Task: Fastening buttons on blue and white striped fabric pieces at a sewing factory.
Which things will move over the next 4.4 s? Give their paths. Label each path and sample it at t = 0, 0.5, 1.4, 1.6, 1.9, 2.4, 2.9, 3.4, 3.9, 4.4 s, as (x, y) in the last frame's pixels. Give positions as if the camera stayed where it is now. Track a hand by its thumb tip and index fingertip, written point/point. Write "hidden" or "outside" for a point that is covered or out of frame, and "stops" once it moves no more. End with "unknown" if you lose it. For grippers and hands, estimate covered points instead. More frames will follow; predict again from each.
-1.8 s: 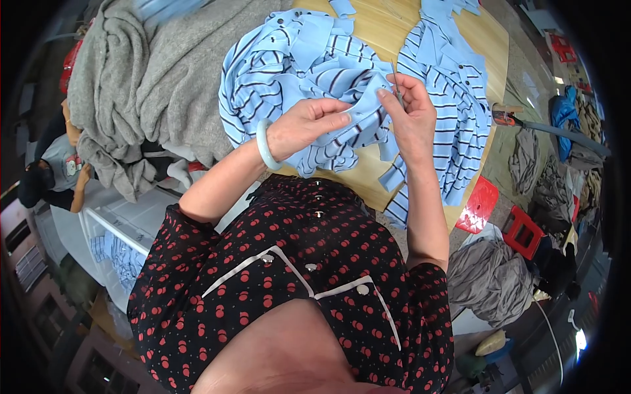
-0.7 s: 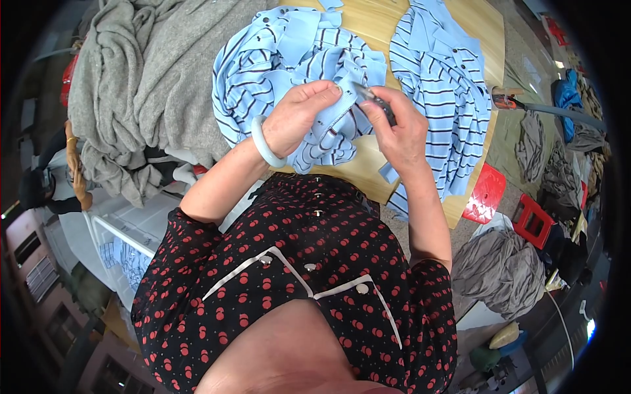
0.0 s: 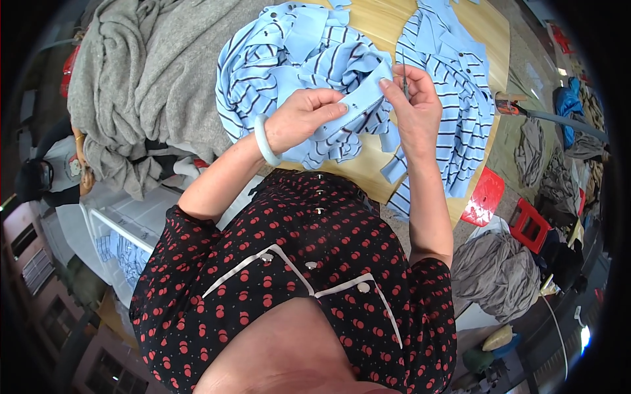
metal thread snips: (405, 83) (372, 104) (408, 76) (407, 72) (398, 90) (372, 104) (375, 92) (391, 84) (358, 105) (365, 107)
blue striped knit shirt: (345, 98) (341, 106) (345, 99) (344, 94) (342, 98) (339, 103) (340, 103) (336, 98) (333, 104) (333, 104)
left hand: (346, 106)/(352, 115) (347, 94)/(353, 104) (344, 97)/(352, 110) (353, 104)/(363, 104) (342, 96)/(351, 101) (344, 94)/(352, 99) (350, 97)/(353, 107) (335, 111)/(342, 106) (335, 103)/(341, 107) (334, 101)/(342, 107)
right hand: (382, 84)/(393, 69) (364, 114)/(373, 97) (384, 83)/(397, 68) (386, 78)/(398, 63) (380, 89)/(392, 75) (362, 110)/(370, 95) (358, 92)/(366, 77) (373, 82)/(383, 71) (356, 115)/(362, 95) (358, 115)/(364, 98)

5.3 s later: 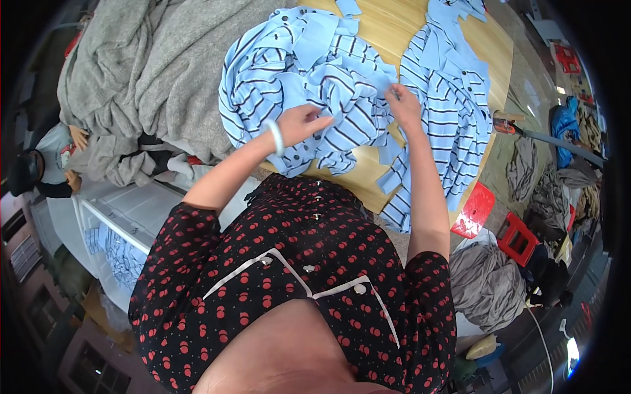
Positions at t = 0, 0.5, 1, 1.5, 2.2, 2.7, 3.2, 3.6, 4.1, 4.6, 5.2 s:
metal thread snips: (396, 94) (367, 97) (507, 185) (344, 163) (359, 157) (350, 161) (326, 246) (292, 301) (286, 251) (277, 211) (389, 265)
blue striped knit shirt: (340, 110) (337, 108) (453, 125) (359, 128) (335, 144) (322, 148) (327, 183) (330, 203) (324, 149) (309, 136) (324, 275)
left hand: (328, 123)/(317, 118) (326, 109)/(330, 114) outside (318, 171)/(317, 165) (298, 184)/(307, 162) (242, 170)/(248, 174) (340, 191)/(324, 171) (323, 124)/(292, 116) (385, 87)/(366, 49) (359, 93)/(353, 81) (336, 220)/(335, 206)
right hand: (386, 94)/(391, 88) (362, 101)/(362, 93) (489, 183)/(492, 171) (330, 172)/(329, 166) (348, 165)/(357, 146) (356, 172)/(353, 160) (321, 253)/(315, 241) (297, 306)/(290, 298) (301, 266)/(293, 250) (279, 228)/(275, 208) (377, 283)/(366, 273)

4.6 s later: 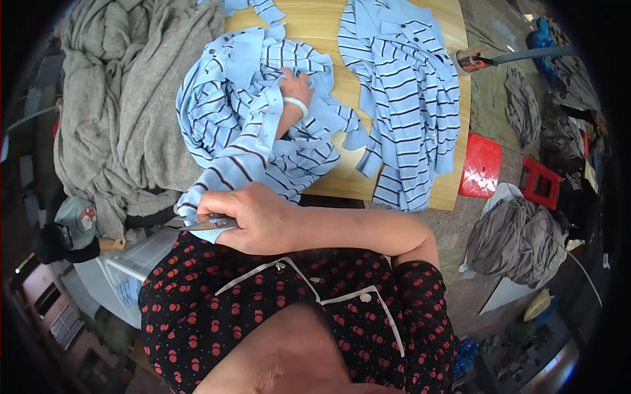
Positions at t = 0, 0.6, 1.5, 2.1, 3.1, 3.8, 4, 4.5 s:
metal thread snips: (212, 223) (341, 251) (285, 212) (221, 317) (233, 335) (225, 356) (221, 367) outside
blue striped knit shirt: (258, 148) (293, 275) (239, 377) (230, 335) (249, 336) (269, 306) (261, 287) (235, 360)
left hand: (312, 90)/(302, 81) (296, 218)/(296, 205) outside (239, 331)/(234, 326) (237, 330)/(206, 319) (237, 323)/(233, 311) (218, 314)/(215, 306) (195, 383)/(189, 372)
right hand: (218, 237)/(210, 220) (332, 273)/(319, 265) (279, 225)/(281, 215) (220, 323)/(234, 318) (241, 339)/(237, 332) (293, 290)/(279, 273) (285, 236)/(280, 231) (208, 367)/(198, 364)

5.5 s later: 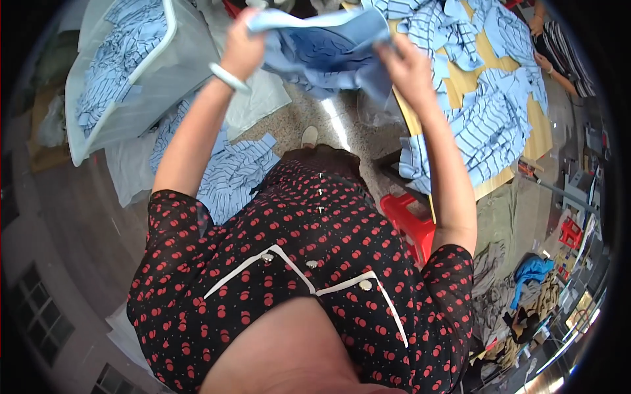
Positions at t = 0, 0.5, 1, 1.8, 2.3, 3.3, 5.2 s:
metal thread snips: (394, 47) (457, 46) (360, 127) (481, 174) (475, 111) (461, 56) hidden
blue striped knit shirt: (320, 54) (379, 67) (356, 94) (486, 157) (540, 240) (519, 107) (519, 107)
blue striped knit shirt: (429, 25) (429, 25) (429, 25) (429, 25) (429, 25) (447, 3) (496, 21)
left hand: (271, 22)/(272, 16) outside unknown
right hand: (378, 49)/(381, 39) (435, 38)/(427, 37) (346, 123)/(345, 126) (445, 175)/(476, 137) (560, 250)/(562, 227) (456, 46)/(443, 53) unknown

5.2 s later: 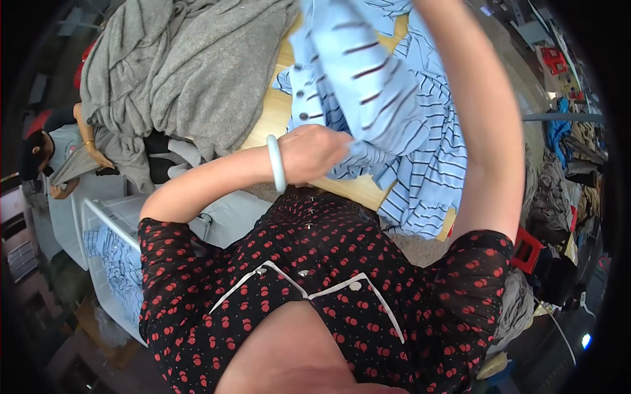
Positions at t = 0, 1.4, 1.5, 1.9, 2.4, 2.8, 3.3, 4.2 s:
metal thread snips: hidden (366, 152) (369, 155) (375, 154) (385, 126) (370, 140) (363, 138) (391, 99)
blue striped knit shirt: (355, 94) (353, 118) (354, 119) (358, 118) (354, 120) (355, 117) (357, 115) (350, 116)
left hand: (341, 154)/(337, 149) (345, 150)/(354, 151) (346, 149)/(354, 151) (350, 149)/(356, 151) (342, 141)/(345, 148) (337, 131)/(344, 133) (343, 132)/(351, 132) (338, 138)/(348, 136)

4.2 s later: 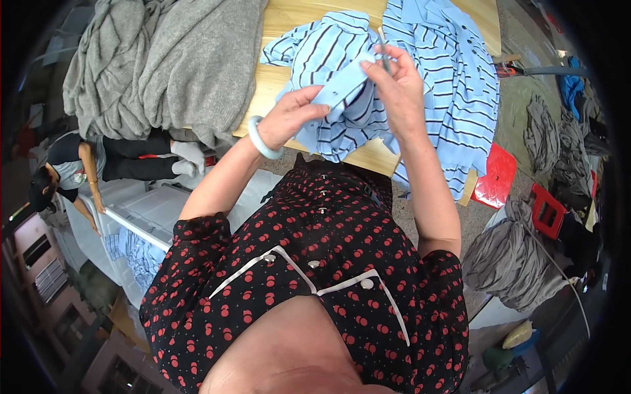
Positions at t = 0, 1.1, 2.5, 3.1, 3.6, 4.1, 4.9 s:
metal thread snips: (385, 54) (367, 88) (356, 92) (368, 61) (373, 73) (354, 84) (356, 74)
left hand: (330, 105)/(343, 101) (339, 81)/(345, 82) (331, 90)/(336, 97) (336, 107)/(334, 105) (321, 77)/(329, 79) (329, 77)/(338, 79) (332, 83)/(328, 84)
right hand: (363, 63)/(372, 49) (357, 92)/(367, 82) (358, 100)/(359, 85) (350, 70)/(356, 62) (358, 75)/(368, 62) (348, 94)/(356, 79) (337, 81)/(347, 67)

